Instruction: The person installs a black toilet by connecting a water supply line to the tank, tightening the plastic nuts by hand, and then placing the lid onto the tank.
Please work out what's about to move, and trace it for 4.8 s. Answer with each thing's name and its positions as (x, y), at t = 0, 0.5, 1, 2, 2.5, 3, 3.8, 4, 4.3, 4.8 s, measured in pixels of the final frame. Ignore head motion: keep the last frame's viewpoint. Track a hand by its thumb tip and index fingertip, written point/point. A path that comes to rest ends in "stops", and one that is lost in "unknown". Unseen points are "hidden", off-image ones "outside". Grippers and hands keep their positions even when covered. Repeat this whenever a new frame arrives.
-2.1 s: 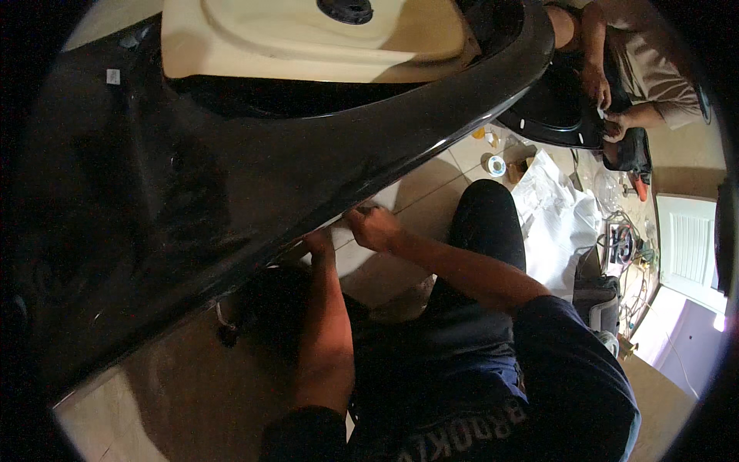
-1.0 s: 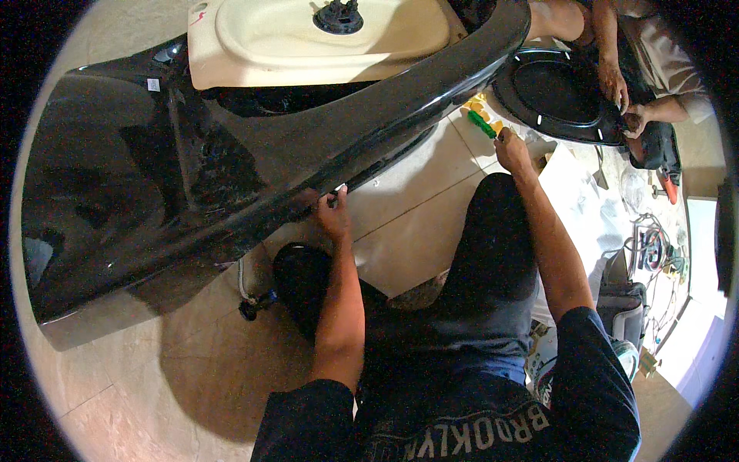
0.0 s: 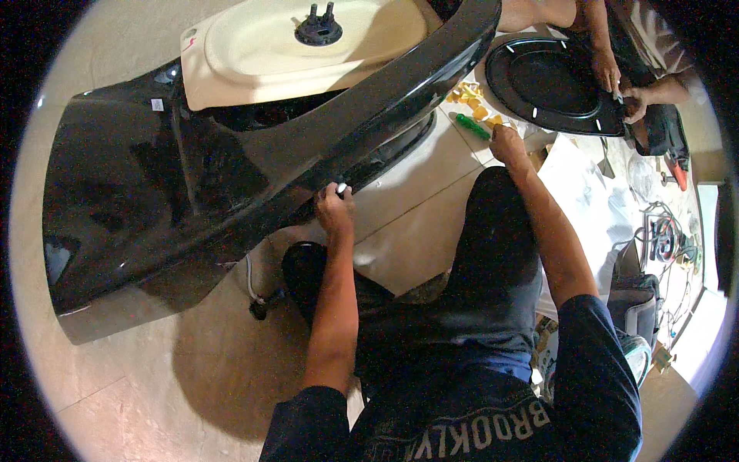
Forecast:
left hand: (348, 186)/(336, 184) (344, 185)/(336, 194) (345, 182)/(337, 196) (346, 194)/(340, 180) (336, 193)/(336, 182) (334, 193)/(335, 187) (340, 212)/(326, 211) (330, 250)/(328, 246) (330, 310)/(308, 296) (330, 297)/(307, 287)
right hand: (494, 136)/(496, 134) (490, 136)/(492, 133) (483, 142)/(485, 136) (509, 185)/(517, 176) (507, 182)/(515, 174) (501, 182)/(508, 175) (499, 177)/(506, 170) (502, 183)/(510, 171) (499, 258)/(525, 227) (493, 277)/(533, 244)

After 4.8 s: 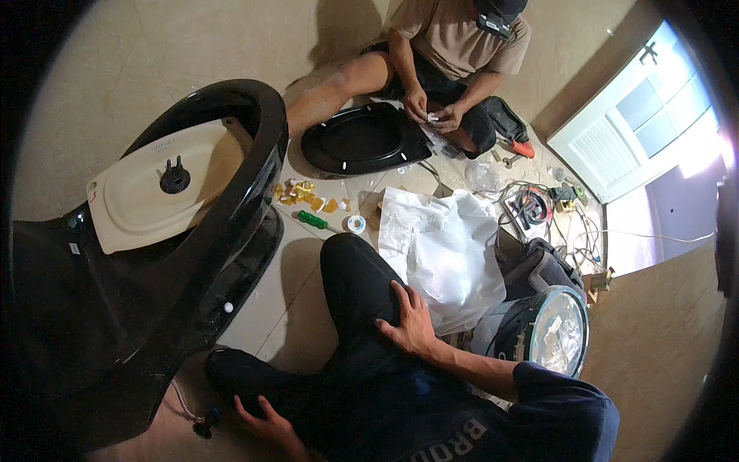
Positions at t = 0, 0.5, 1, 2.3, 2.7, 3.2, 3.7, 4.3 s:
left hand: (257, 397)/(235, 397) (260, 395)/(235, 395) (263, 391)/(236, 393) (264, 395)/(237, 395) (261, 396)/(238, 399) (263, 387)/(233, 389) (270, 380)/(240, 379) (277, 402)/(259, 394)
right hand: (378, 322)/(397, 281) (380, 322)/(398, 283) (381, 322)/(398, 284) (383, 324)/(400, 286) (387, 324)/(403, 285) (392, 314)/(407, 279) (401, 311)/(416, 276) (377, 326)/(394, 288)

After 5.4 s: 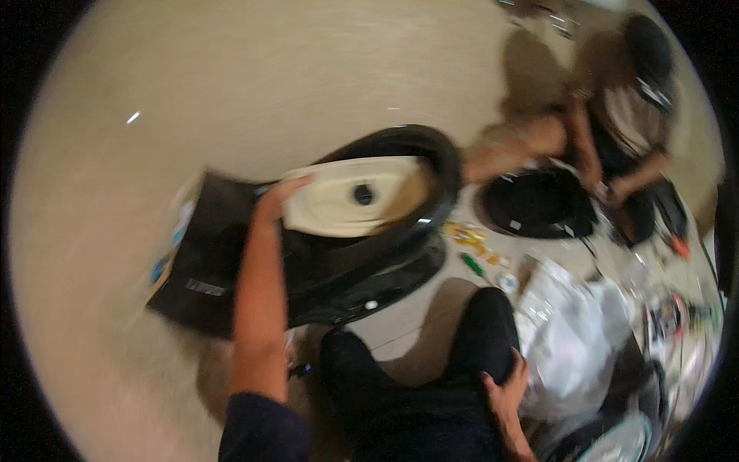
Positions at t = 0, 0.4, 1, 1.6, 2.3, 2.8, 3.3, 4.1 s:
black toilet tank lid with cream underside: (358, 196) (364, 203) (344, 199) (362, 219) (331, 224) (342, 224) (346, 223) (313, 198)
left hand: (307, 176)/(314, 181) (306, 176)/(305, 190) (286, 180)/(308, 177) (307, 196)/(306, 204) (282, 216)/(282, 216) (285, 222)/(283, 221) (286, 228)/(284, 225) (235, 197)/(234, 192)
right hand: (486, 377)/(516, 351) (482, 376)/(513, 351) (356, 204)/(373, 176) (352, 237)/(354, 214) (337, 230)/(344, 220) (378, 202)/(372, 185) (367, 209)/(365, 193) (327, 179)/(338, 171)

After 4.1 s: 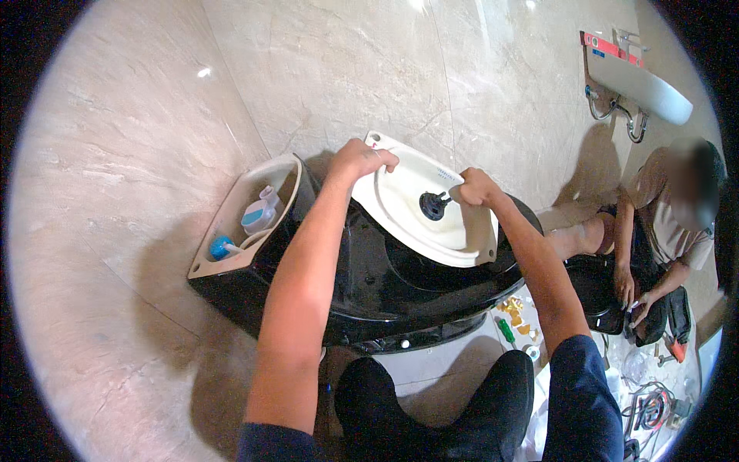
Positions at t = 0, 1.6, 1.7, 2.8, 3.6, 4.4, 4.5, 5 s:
black toilet tank lid with cream underside: (428, 206) (458, 132) (455, 121) (220, 186) (200, 168) (217, 190) (219, 196) (222, 203)
left hand: (387, 169)/(372, 166) (269, 210)/(293, 180) (254, 196)/(280, 168) (229, 73)/(228, 102) (241, 83)/(244, 114) (244, 93)/(244, 123) (244, 96)/(241, 124) (260, 111)/(258, 137)
right hand: (458, 192)/(463, 189) (697, 163)/(639, 127) (706, 153)/(635, 121) (191, 263)/(194, 269) (179, 266)/(163, 257) (198, 269)/(181, 268) (193, 275)/(180, 278) (187, 293)/(176, 301)

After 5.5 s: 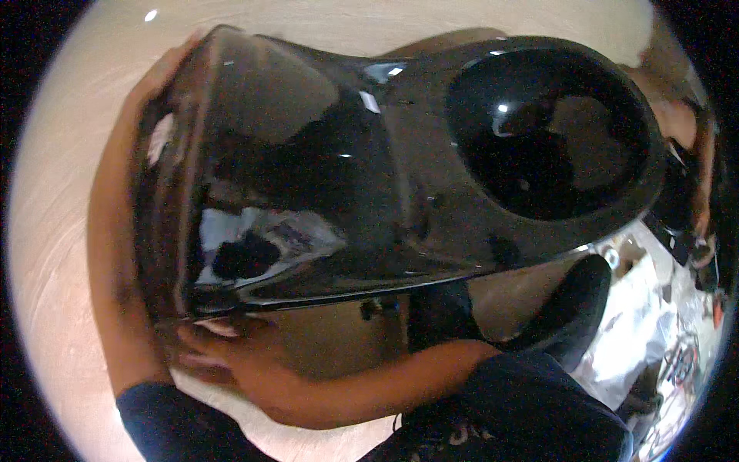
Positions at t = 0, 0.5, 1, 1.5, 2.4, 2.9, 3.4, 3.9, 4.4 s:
black toilet tank lid with cream underside: (179, 167) (213, 164) (184, 145) (171, 132) (171, 132) (171, 132) hidden hidden hidden
left hand: (200, 32)/(215, 54) (214, 22)/(210, 64) (217, 19)/(225, 15) (197, 209)/(201, 186) (416, 233)/(417, 227) (401, 221)/(399, 220) (415, 230)/(406, 228) (409, 263)/(398, 259) (415, 245)/(405, 240)
right hand: (185, 346)/(187, 339) (202, 329)/(210, 319) (185, 337)/(184, 328) (224, 342)/(221, 317) (535, 183)/(540, 173) (558, 174)/(556, 170) (564, 198)/(562, 194) (476, 114)/(467, 160) (485, 95)/(466, 168)

